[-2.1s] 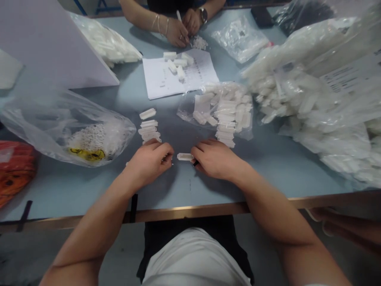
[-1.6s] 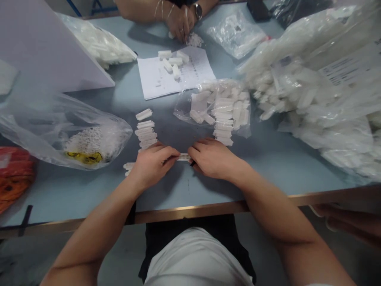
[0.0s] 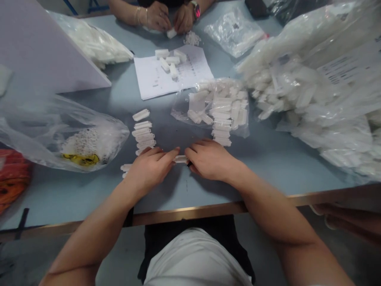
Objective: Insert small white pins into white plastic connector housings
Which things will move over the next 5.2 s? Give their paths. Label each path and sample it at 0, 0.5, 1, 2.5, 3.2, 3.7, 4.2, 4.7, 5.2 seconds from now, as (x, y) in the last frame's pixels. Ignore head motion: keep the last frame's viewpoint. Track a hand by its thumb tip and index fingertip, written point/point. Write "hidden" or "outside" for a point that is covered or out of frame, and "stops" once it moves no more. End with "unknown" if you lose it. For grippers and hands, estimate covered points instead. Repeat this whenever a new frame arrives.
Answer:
left hand: (172, 161)/(177, 153) (172, 160)/(175, 156) (165, 165)/(169, 164) (183, 156)/(184, 157) (184, 156)/(185, 158) (181, 159)/(184, 158) (165, 158)/(166, 156) (165, 158)/(165, 159) (178, 155)/(182, 157)

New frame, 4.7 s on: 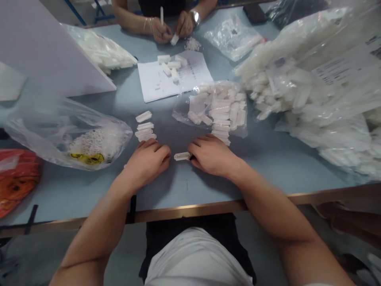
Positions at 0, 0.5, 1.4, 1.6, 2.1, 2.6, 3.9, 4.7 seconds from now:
left hand: (167, 157)/(167, 158) (179, 154)/(183, 156) (181, 157)/(184, 159) (180, 160)/(185, 157) (165, 155)/(166, 154) (167, 156)/(167, 158) (178, 154)/(185, 156) (180, 156)/(180, 155)

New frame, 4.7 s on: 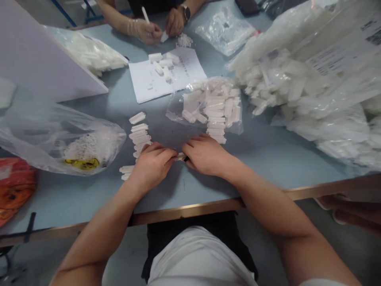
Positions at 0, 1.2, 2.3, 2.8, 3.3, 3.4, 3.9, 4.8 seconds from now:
left hand: (175, 156)/(175, 156) (175, 157)/(175, 157) (175, 156)/(176, 159) (174, 158)/(181, 157) (173, 157)/(178, 154) (167, 153)/(170, 149) (162, 161)/(162, 165) (169, 156)/(175, 155)

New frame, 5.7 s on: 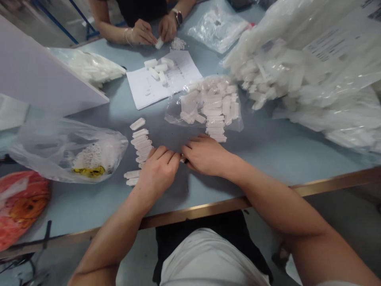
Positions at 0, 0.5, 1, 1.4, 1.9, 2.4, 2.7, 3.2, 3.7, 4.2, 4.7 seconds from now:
left hand: (177, 159)/(178, 161) (173, 161)/(178, 152) (175, 159)/(177, 158) (172, 155)/(174, 156) (168, 156)/(175, 155) (172, 159)/(179, 154) (173, 159)/(181, 150) (177, 160)/(183, 147) (172, 162)/(178, 153) (172, 160)/(178, 156) (158, 165)/(159, 165)

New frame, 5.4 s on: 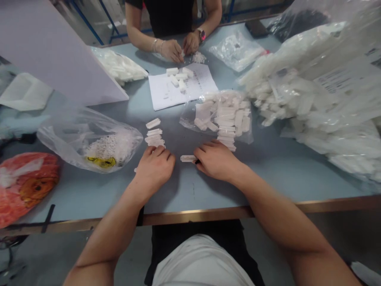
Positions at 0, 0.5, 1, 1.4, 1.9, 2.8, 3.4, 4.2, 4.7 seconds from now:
white plastic connector housing: (188, 159) (188, 159) (189, 159) (190, 162) (190, 161) (190, 161) (187, 162) (160, 144) (163, 146)
thin black hand tool: (196, 161) (197, 161) (197, 162) (196, 161) (197, 162) (198, 149) stops
left hand: (170, 160)/(169, 164) (177, 158)/(181, 158) (183, 157)/(184, 157) (188, 158)/(192, 159) (191, 159)/(193, 160) (188, 163)/(191, 151) (184, 165)/(183, 160) (160, 144)/(160, 142) (162, 146)/(163, 144)
right hand: (198, 160)/(199, 159) (198, 161)/(199, 158) (197, 161)/(199, 159) (194, 163)/(198, 159) (196, 161)/(198, 159) (204, 150)/(200, 148) (197, 160)/(194, 163) (172, 170)/(176, 173) (175, 170)/(176, 171)

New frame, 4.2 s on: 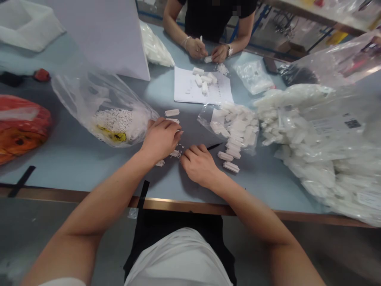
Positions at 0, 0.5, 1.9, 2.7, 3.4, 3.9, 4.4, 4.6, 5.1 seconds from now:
white plastic connector housing: (179, 133) (181, 135) (199, 153) (195, 140) (195, 145) (199, 153) stops
left hand: (180, 132)/(178, 131) (181, 135)/(181, 133) (195, 154)/(194, 152) (190, 144)/(189, 139) (191, 148)/(192, 143) (196, 155)/(194, 153) stops
right hand: (185, 159)/(185, 163) (187, 160)/(187, 161) (208, 155)/(205, 154) (203, 155)/(200, 156) (204, 153)/(200, 153) (209, 152)/(205, 155) stops

